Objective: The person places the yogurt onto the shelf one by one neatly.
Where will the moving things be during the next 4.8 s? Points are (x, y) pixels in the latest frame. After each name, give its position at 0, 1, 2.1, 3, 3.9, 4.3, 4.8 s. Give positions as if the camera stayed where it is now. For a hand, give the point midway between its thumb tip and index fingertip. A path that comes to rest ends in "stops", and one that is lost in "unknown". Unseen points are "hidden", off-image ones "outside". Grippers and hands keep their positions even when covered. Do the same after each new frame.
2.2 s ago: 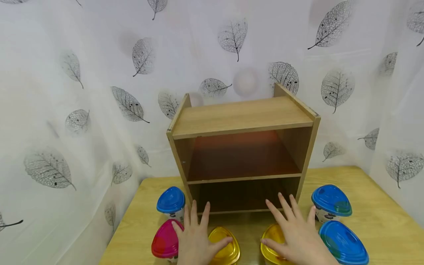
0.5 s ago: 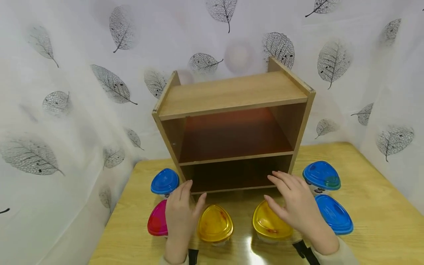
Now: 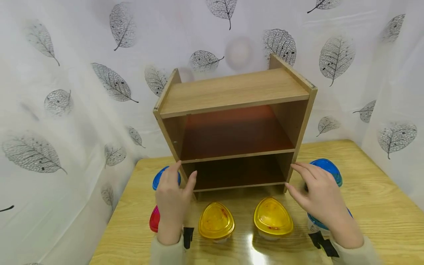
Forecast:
blue-lidded blackberry yogurt cup: (325, 219) (325, 219) (324, 209) (322, 207) (322, 206) stops
left hand: (188, 168) (177, 144) (184, 152) stops
right hand: (289, 176) (323, 192) (318, 198) (322, 197) (324, 195) stops

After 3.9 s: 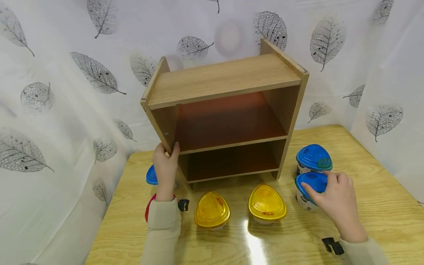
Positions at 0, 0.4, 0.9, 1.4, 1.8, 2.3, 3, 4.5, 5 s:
right hand: (314, 181) (314, 183) (315, 181) (314, 183) (315, 181) (317, 184) (319, 180) (331, 182) (328, 183)

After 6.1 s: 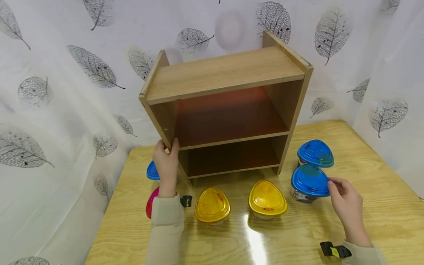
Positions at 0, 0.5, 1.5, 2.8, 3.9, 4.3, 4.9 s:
blue-lidded blackberry yogurt cup: (309, 184) (309, 183) (309, 183) (309, 183) (318, 172) (323, 168) (316, 151)
left hand: (174, 139) (174, 140) (174, 140) (173, 140) (164, 124) stops
right hand: (330, 181) (329, 176) (315, 185) (309, 185) (314, 176) (318, 172) (311, 155)

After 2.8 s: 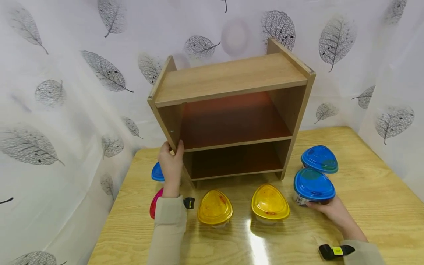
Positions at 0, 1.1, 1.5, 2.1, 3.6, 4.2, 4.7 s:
blue-lidded blackberry yogurt cup: (313, 188) (322, 176) (326, 172) (319, 155) (291, 101) (267, 77) (252, 63)
left hand: (178, 142) (171, 126) stops
right hand: (313, 190) (317, 181) (321, 177) (314, 159) (284, 106) (260, 82) (246, 70)

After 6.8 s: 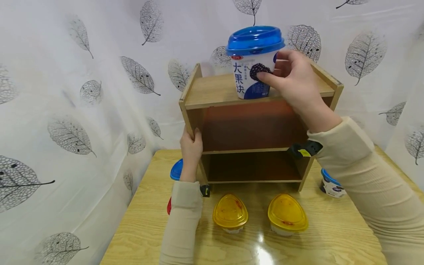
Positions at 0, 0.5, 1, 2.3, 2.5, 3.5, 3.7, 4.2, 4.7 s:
blue-lidded blackberry yogurt cup: (256, 63) (242, 64) (225, 66) (215, 66) stops
right hand: (265, 64) (254, 65) (237, 66) (227, 70) (233, 71) (292, 129) (303, 139) (327, 157) (336, 164)

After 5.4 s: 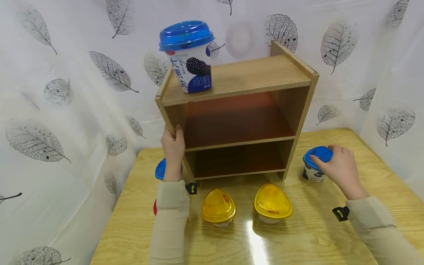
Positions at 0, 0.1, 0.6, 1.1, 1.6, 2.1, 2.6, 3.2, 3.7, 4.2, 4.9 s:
right hand: (321, 152) (321, 153) (319, 154) (320, 153) (318, 155) (320, 155) (318, 156) (316, 158) (321, 157) (319, 158) (335, 159)

